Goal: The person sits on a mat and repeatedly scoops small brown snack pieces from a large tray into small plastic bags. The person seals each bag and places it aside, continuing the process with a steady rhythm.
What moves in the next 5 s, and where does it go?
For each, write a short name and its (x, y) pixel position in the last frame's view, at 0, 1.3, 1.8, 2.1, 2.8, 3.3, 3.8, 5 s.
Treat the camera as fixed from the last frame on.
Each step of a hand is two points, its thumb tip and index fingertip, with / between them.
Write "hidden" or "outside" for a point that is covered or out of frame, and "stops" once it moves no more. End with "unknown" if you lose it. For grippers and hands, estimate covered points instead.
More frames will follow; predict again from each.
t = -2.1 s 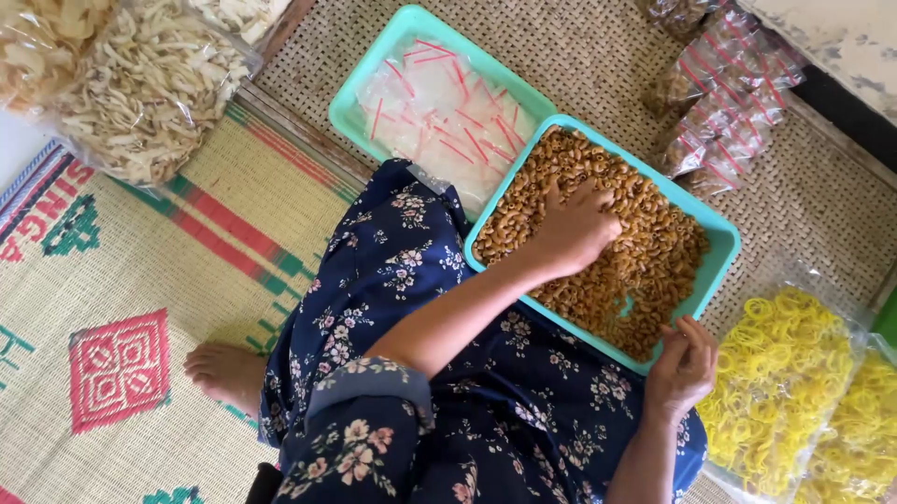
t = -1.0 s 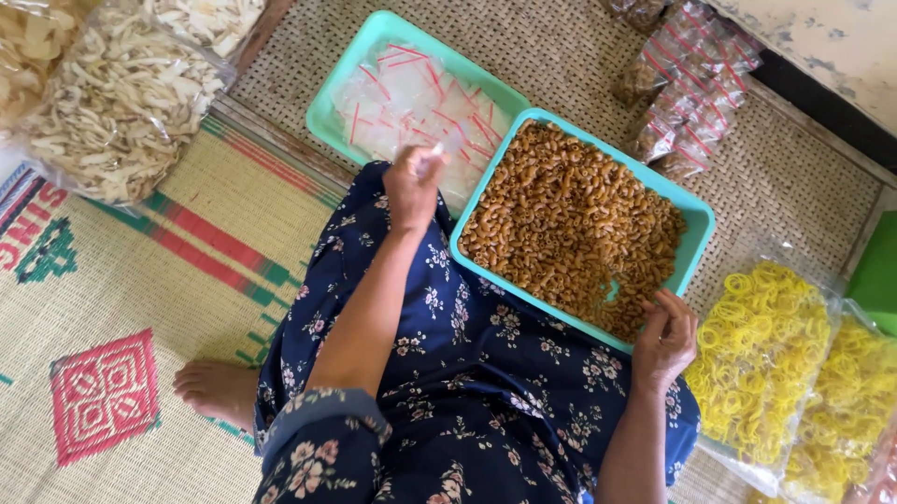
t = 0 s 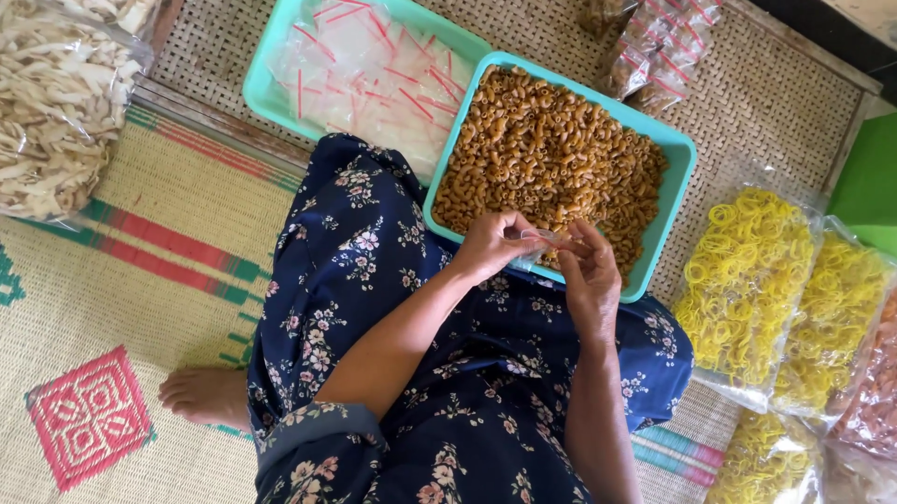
small clear zip bag with red strip: (540, 248) (556, 251) (534, 258) (536, 274) (551, 267) (580, 256) (550, 202) (561, 187)
left hand: (546, 246)/(539, 239) (540, 258)/(540, 251) (546, 256)/(543, 252) (527, 263)/(533, 265) (547, 252)/(567, 246) (552, 258)/(556, 260) (535, 191)/(542, 192) (535, 195)/(547, 201)
right hand: (559, 252)/(579, 222) (574, 255)/(577, 255) (544, 265)/(552, 261) (569, 272)/(573, 269) (565, 266)/(567, 260) (588, 248)/(586, 241) (569, 273)/(585, 238) (573, 181)/(574, 173)

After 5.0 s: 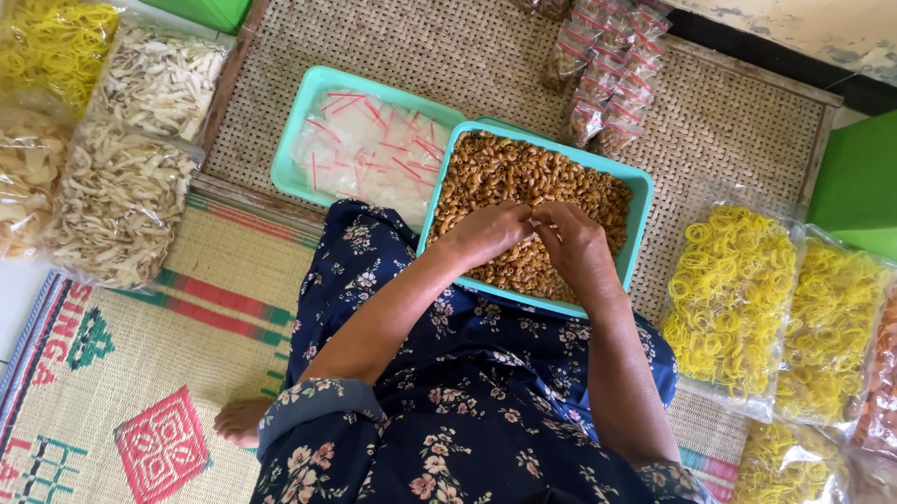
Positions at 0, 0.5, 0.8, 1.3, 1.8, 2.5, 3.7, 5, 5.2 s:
right hand: (533, 222)/(532, 216) (567, 286)/(583, 250) (545, 257)/(561, 222) (551, 256)/(553, 250) (548, 233)/(545, 215) (532, 285)/(542, 261) (546, 229)/(545, 216) (537, 229)/(530, 216) (565, 228)/(565, 207)

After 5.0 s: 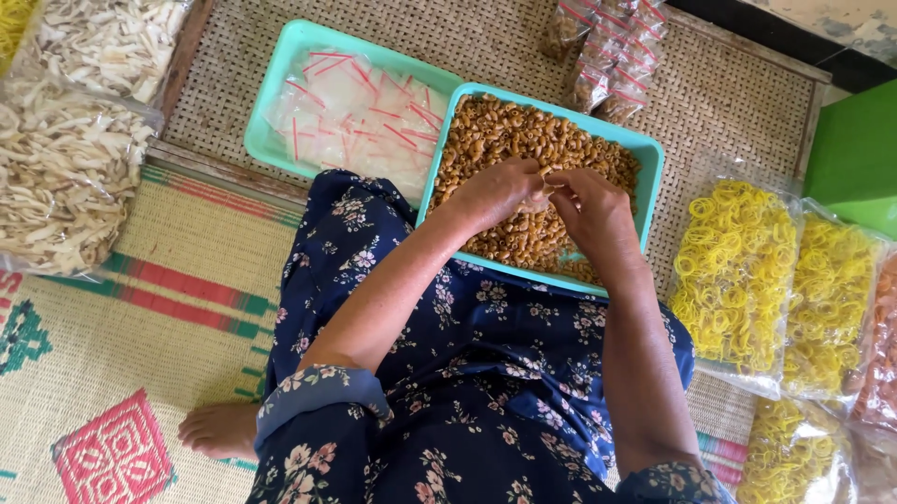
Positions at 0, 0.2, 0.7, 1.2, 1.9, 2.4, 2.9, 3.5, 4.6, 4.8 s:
right hand: (552, 194)/(547, 180) (578, 196)/(579, 173) (553, 231)/(562, 205) (566, 214)/(564, 216) (571, 239)/(584, 211) (540, 239)/(547, 215) (555, 192)/(555, 176) (562, 199)/(567, 169) (572, 200)/(574, 175) (570, 258)/(588, 222)

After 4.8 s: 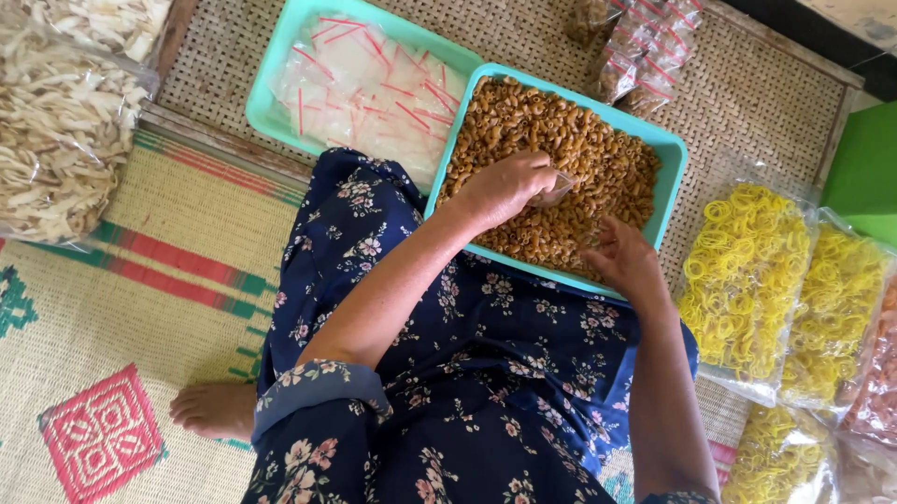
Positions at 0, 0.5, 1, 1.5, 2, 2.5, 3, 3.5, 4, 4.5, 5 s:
right hand: (581, 257)/(602, 221) (550, 239)/(560, 214) (587, 191)/(584, 183) (587, 251)/(598, 219) (545, 247)/(567, 213) (575, 234)/(573, 220) (582, 197)/(586, 169) (550, 255)/(573, 213) (562, 234)/(561, 224) (569, 178)/(564, 162) (585, 223)/(607, 180)

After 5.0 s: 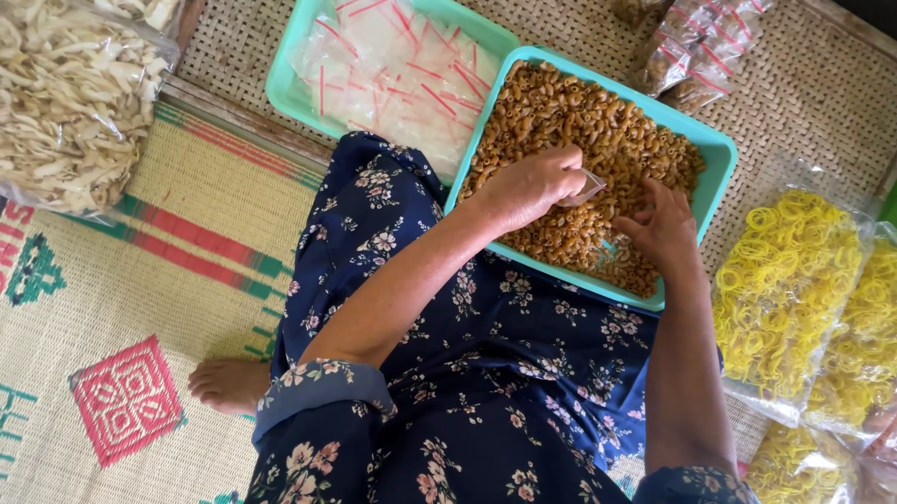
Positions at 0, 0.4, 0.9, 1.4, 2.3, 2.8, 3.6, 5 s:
small clear zip bag with red strip: (583, 188) (584, 190) (595, 201) (591, 196) (591, 196) (586, 194) (589, 200) (583, 204)
left hand: (565, 183)/(560, 200) (563, 183)/(561, 200) (585, 194)/(580, 215) (570, 201)/(571, 214) (569, 199)/(573, 210) (566, 203)/(575, 213) (566, 208)/(575, 216) (560, 214)/(567, 223)
right hand: (616, 225)/(645, 180) (593, 224)/(598, 207) (603, 200)/(606, 188) (635, 247)/(647, 220) (594, 246)/(598, 236) (610, 225)/(625, 197) (585, 245)/(590, 227) (587, 229)/(590, 213)

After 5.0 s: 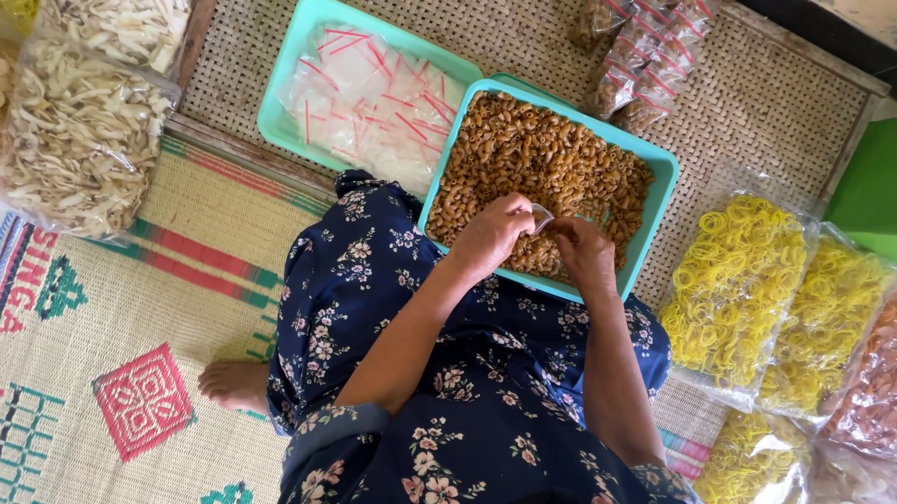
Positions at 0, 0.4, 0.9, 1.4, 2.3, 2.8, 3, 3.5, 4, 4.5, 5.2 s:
left hand: (519, 227)/(524, 236) (523, 231)/(532, 237) (521, 217)/(521, 226) (522, 209)/(523, 221) (520, 204)/(517, 224) (521, 201)/(520, 219) (523, 201)/(520, 219) (530, 206)/(531, 218) (527, 202)/(524, 216) stops
right hand: (551, 237)/(553, 223) (556, 222)/(553, 207) (566, 277)/(584, 244) (543, 249)/(552, 226) (567, 250)/(588, 218) (539, 246)/(550, 225) (550, 248)/(550, 235) (546, 208)/(543, 191) (564, 252)/(582, 222) (558, 227)/(561, 211) (564, 267)/(582, 235)

